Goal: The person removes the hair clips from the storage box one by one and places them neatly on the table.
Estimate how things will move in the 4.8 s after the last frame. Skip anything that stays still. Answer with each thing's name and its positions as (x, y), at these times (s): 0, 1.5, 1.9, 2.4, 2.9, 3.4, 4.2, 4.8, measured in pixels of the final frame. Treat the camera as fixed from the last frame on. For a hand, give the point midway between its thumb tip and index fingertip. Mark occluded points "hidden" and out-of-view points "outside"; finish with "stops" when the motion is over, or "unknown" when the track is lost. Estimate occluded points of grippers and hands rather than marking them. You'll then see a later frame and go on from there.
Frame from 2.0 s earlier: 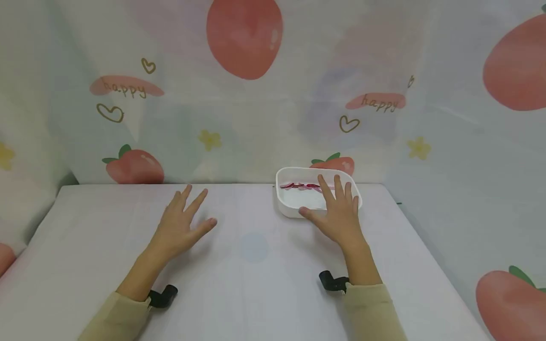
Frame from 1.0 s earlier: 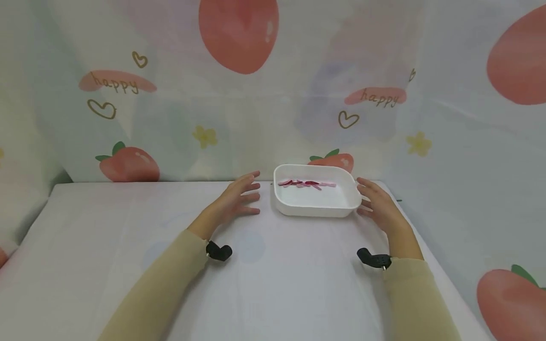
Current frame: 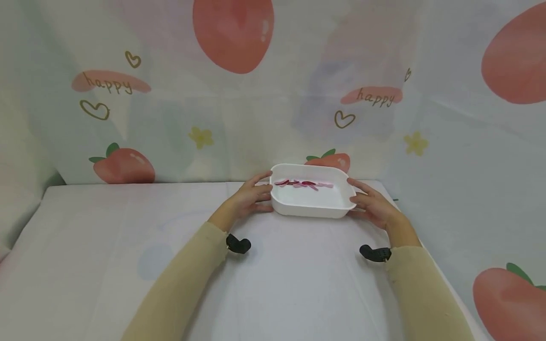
white plastic storage box: (312, 190) (301, 199) (298, 202) (293, 204) (286, 209) (276, 213) (263, 219) (253, 224)
left hand: (282, 180) (270, 189) (266, 191) (261, 195) (252, 199) (241, 204) (227, 212) (215, 218)
right hand: (358, 189) (349, 197) (346, 199) (341, 202) (335, 206) (326, 210) (315, 214) (305, 218)

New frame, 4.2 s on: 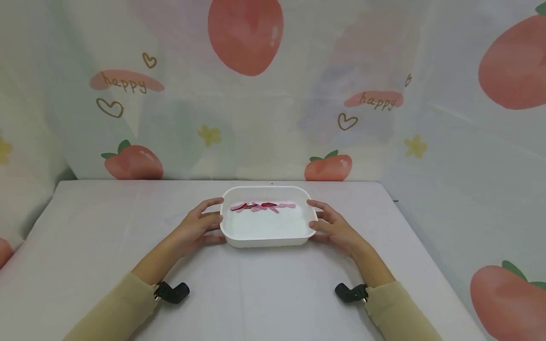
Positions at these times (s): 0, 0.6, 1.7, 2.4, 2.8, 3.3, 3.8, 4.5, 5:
white plastic storage box: (268, 216) (258, 221) (242, 225) stops
red hair clip: (269, 205) (269, 205) (269, 205) (269, 205) (269, 205) (269, 205) (251, 221) (256, 222) (253, 213)
left hand: (233, 208) (222, 214) (204, 218) stops
right hand: (318, 212) (308, 216) (297, 219) (297, 194) (263, 196) (258, 214) (261, 222) (262, 219) (258, 206)

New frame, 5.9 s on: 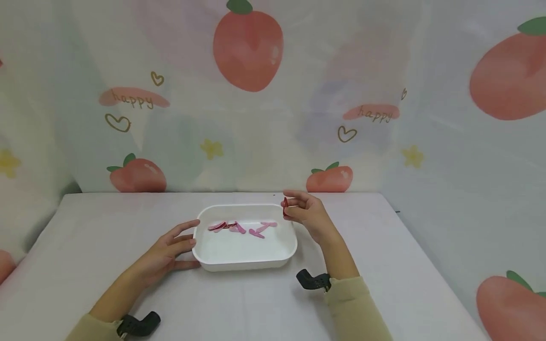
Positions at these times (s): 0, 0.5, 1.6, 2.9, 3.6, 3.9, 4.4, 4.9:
red hair clip: (285, 207) (296, 203) (298, 220) (301, 229) stops
right hand: (294, 200) (305, 198) (307, 215) (308, 220) (302, 203) (294, 202) (281, 208) (268, 216)

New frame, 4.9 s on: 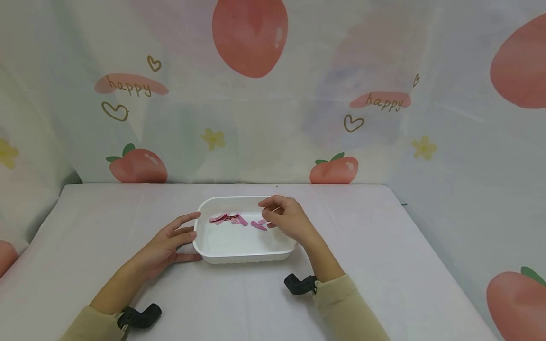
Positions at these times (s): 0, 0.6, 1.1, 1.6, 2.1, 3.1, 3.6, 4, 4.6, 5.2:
bright pink hair clip: (258, 225) (254, 224) (254, 230) (259, 232) (259, 231) (262, 224) (264, 220) (274, 206) (293, 199) (305, 201)
right hand: (270, 210) (263, 225) (263, 231) (266, 232) (268, 234) (266, 232) (270, 208) (280, 199) (299, 194) (313, 193)

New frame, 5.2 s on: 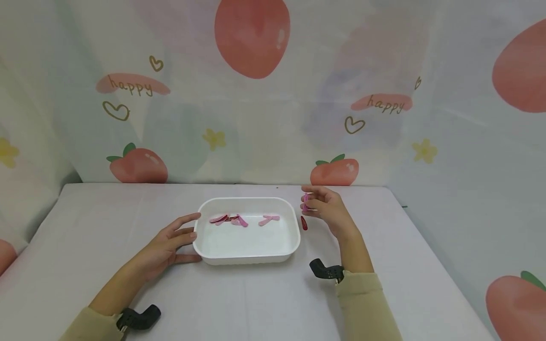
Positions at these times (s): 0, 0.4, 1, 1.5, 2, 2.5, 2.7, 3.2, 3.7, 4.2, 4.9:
bright pink hair clip: (305, 203) (309, 207) (311, 214) (311, 217) stops
right hand: (313, 195) (317, 199) (320, 207) (319, 212) (319, 213) (314, 202) (309, 196) (286, 202) (270, 217) (269, 232) (272, 234)

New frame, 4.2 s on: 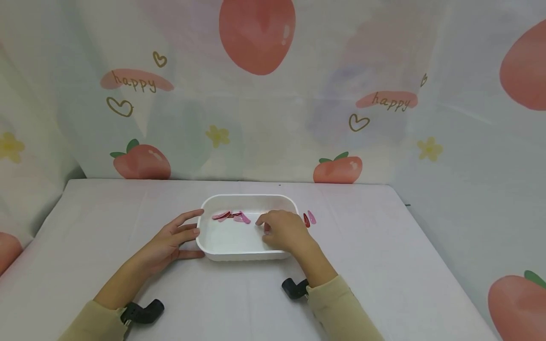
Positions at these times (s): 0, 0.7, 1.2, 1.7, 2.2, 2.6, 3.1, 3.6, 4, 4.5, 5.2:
pale pink hair clip: (262, 225) (262, 228) (260, 224) (258, 221) (272, 202) (277, 201) (285, 200) (295, 198) (303, 197) (308, 197) (313, 204)
right hand: (272, 229) (275, 231) (275, 231) (270, 217) (280, 197) (283, 196) (293, 192) (302, 190) (310, 188) (315, 188) (321, 195)

